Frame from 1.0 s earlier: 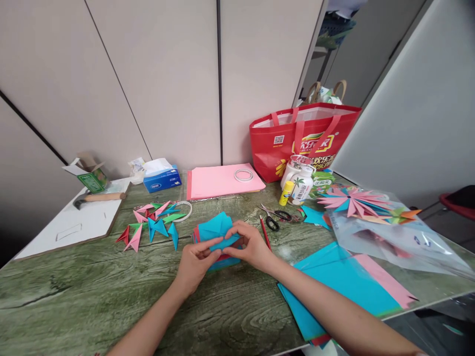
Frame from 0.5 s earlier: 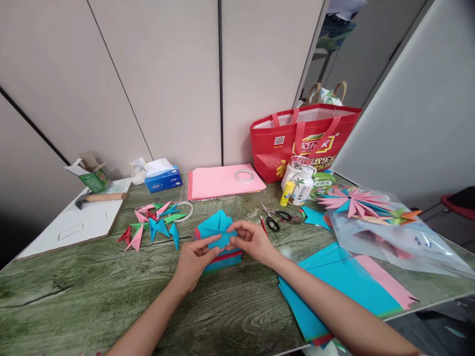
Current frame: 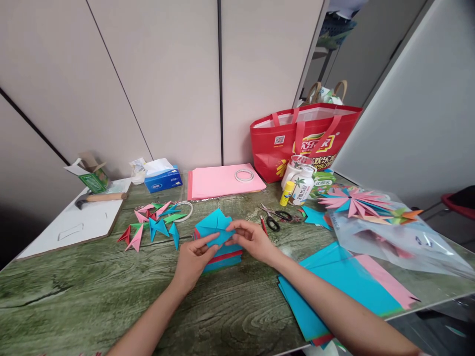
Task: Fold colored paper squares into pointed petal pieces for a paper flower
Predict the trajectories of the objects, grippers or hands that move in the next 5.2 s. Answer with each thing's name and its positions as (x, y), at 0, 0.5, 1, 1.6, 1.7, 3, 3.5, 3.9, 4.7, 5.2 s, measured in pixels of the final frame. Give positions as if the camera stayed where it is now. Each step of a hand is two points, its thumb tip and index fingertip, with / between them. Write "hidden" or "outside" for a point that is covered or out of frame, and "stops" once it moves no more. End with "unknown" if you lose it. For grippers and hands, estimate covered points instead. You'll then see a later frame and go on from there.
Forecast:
blue folded paper piece: (220, 238) (220, 240) (222, 242) (225, 247) (223, 248) (220, 231) (221, 232) (221, 236) stops
left hand: (221, 247)/(220, 236) (214, 240)/(215, 231) (219, 247)/(220, 231) (220, 244)/(215, 223) (222, 245)/(217, 225) (217, 244)/(219, 232) (218, 244)/(222, 238) (216, 244)/(215, 245) (218, 244)/(214, 237) (215, 242)/(213, 234)
right hand: (232, 237)/(228, 232) (231, 238)/(227, 233) (232, 237)/(227, 231) (233, 239)/(226, 234) (232, 241)/(224, 236) (230, 240)/(225, 239) (226, 246)/(228, 241) (225, 247)/(226, 241) (227, 240)/(229, 241) (227, 242)/(224, 239)

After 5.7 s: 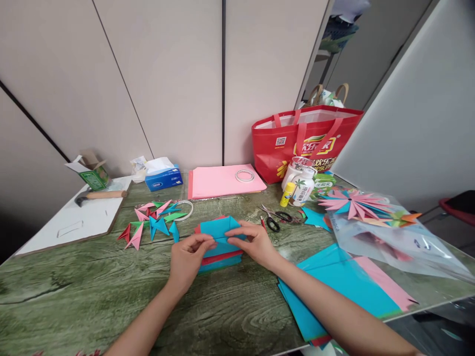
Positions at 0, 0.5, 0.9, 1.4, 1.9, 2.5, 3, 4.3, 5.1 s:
blue folded paper piece: (222, 238) (222, 242) (222, 241) (222, 237) (223, 237) (224, 243) (224, 238) (222, 241) (222, 248)
left hand: (214, 240)/(213, 241) (219, 245)/(218, 238) (219, 245)/(218, 238) (220, 245)/(213, 227) (217, 243)/(212, 225) (227, 252)/(224, 251) unknown
right hand: (228, 240)/(224, 236) (227, 244)/(223, 239) (226, 244)/(224, 239) (227, 244)/(224, 240) (229, 242)/(226, 237) (225, 251)/(223, 247) (225, 253)/(229, 223) (229, 245)/(228, 228) (225, 243)/(228, 239)

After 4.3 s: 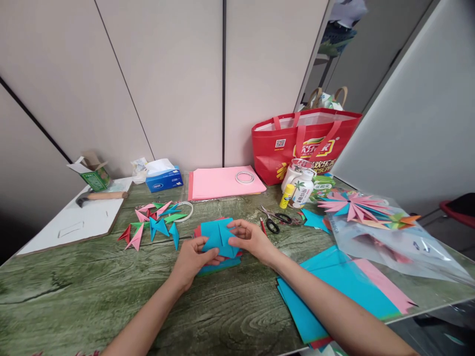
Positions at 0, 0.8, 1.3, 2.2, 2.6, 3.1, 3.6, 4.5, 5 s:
blue folded paper piece: (222, 241) (221, 249) (218, 251) (221, 239) (222, 241) (221, 238) (219, 233) (220, 236) (219, 239)
left hand: (224, 249)/(221, 246) (221, 244)/(218, 251) (219, 242)/(218, 246) (221, 252)/(222, 239) (212, 242)/(223, 244) (217, 247)/(224, 247) (217, 244)/(220, 245) stops
right hand: (229, 245)/(228, 229) (224, 244)/(227, 240) (230, 240)/(226, 235) stops

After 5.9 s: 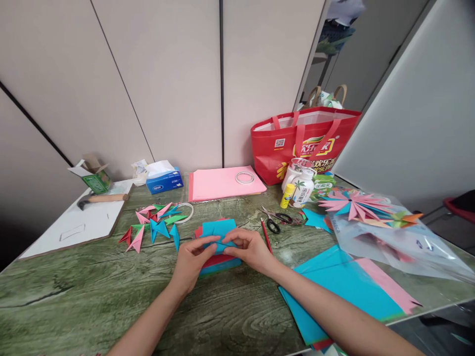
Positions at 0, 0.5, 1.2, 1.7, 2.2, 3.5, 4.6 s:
left hand: (219, 246)/(220, 238) (215, 243)/(214, 235) (211, 240)/(208, 232) (212, 240)/(209, 232) (214, 243)/(213, 235) (218, 247)/(217, 241) (224, 250)/(221, 262)
right hand: (224, 253)/(223, 244) (225, 252)/(227, 236) (229, 243)/(231, 237) (230, 245)/(227, 235) (227, 244)/(225, 241) (226, 251)/(228, 244) (223, 252)/(229, 247)

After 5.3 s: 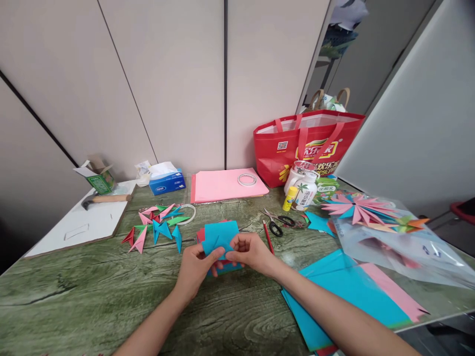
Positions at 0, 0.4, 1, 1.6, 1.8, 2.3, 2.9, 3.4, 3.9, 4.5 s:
blue folded paper piece: (220, 244) (216, 243) (220, 249) (227, 264) (226, 260) (224, 258) (225, 256) (225, 255) (223, 257) (223, 244)
left hand: (227, 250)/(223, 259) (216, 243)/(214, 257) (224, 250)/(222, 263) (232, 260)/(226, 271) (229, 254)/(220, 267) (223, 250)/(219, 248) (224, 252)/(220, 248) (222, 251)/(222, 249) (219, 252)/(223, 254) (221, 249)/(212, 235)
right hand: (225, 257)/(231, 252) (228, 252)/(232, 252) (225, 263)/(231, 257) (226, 252)/(227, 253) (226, 247)/(229, 248) (226, 250)/(228, 246) (227, 250)/(225, 246) (229, 249)/(225, 247) (231, 253)/(224, 251) (231, 246)/(233, 236)

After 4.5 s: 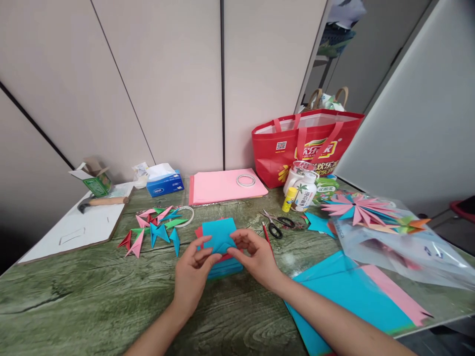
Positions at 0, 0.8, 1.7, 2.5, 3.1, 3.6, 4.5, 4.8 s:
blue folded paper piece: (221, 248) (222, 257) (220, 257) (218, 256) (216, 256) (219, 262) (223, 260) (224, 260)
left hand: (220, 253)/(210, 239) (224, 254)/(218, 257) (224, 253)/(218, 263) (225, 254)/(225, 254) (220, 254)/(219, 250) (225, 260)/(224, 258) (228, 258)/(225, 263) (229, 259)/(223, 263)
right hand: (229, 250)/(231, 240) (223, 258)/(230, 255) (224, 262)/(226, 255) (226, 256)/(226, 252) (229, 253)/(226, 253) (226, 254)/(231, 266) stops

